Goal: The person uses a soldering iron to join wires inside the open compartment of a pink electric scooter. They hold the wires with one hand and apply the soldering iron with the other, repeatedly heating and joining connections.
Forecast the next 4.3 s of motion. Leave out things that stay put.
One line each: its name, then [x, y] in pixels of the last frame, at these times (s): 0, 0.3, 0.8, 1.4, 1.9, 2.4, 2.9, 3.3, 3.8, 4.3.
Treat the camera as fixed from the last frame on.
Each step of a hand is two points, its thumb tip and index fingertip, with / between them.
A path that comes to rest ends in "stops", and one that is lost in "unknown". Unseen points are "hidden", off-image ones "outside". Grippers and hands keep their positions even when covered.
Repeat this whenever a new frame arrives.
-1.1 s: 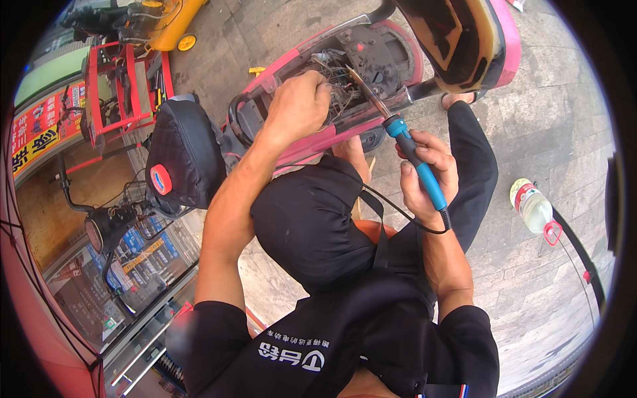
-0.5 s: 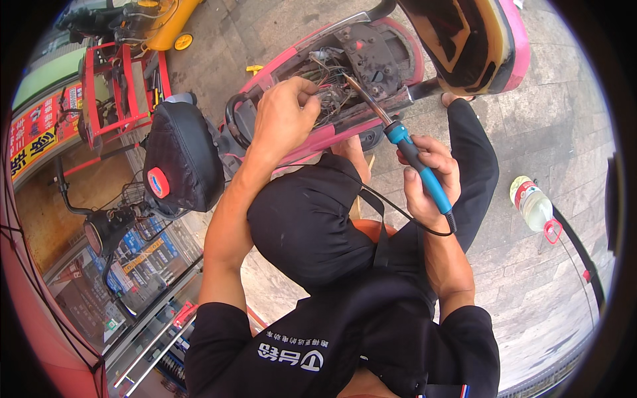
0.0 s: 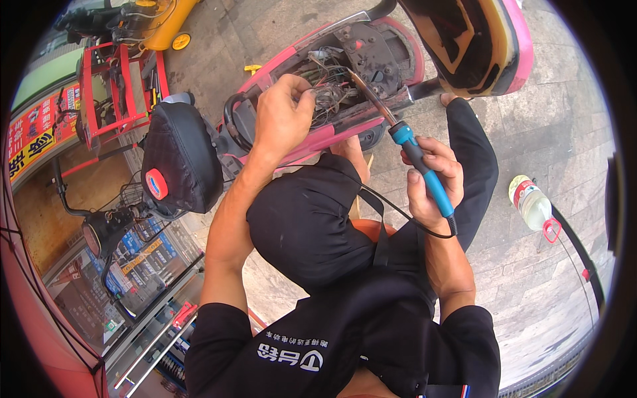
left hand: [310, 94]/[306, 91] [312, 88]/[309, 82] [311, 83]/[309, 83] [307, 79]/[301, 77] [317, 81]/[312, 72] [311, 81]/[307, 76] [312, 80]/[309, 73] [312, 81]/[308, 62] [310, 77]/[306, 73] [312, 77]/[307, 74]

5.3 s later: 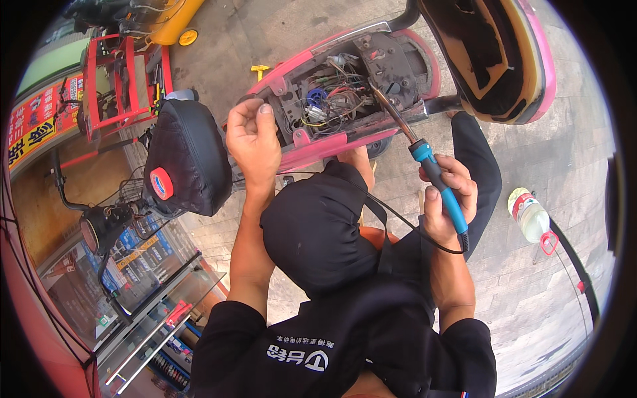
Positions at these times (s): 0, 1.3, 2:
blue-handled soldering iron: [423, 154] [426, 167] [384, 121]
left hand: [266, 104]/[261, 101] [267, 138]/[282, 128] [186, 257]/[207, 235]
right hand: [426, 189]/[444, 175] [423, 203]/[440, 198] [398, 151]/[386, 155]

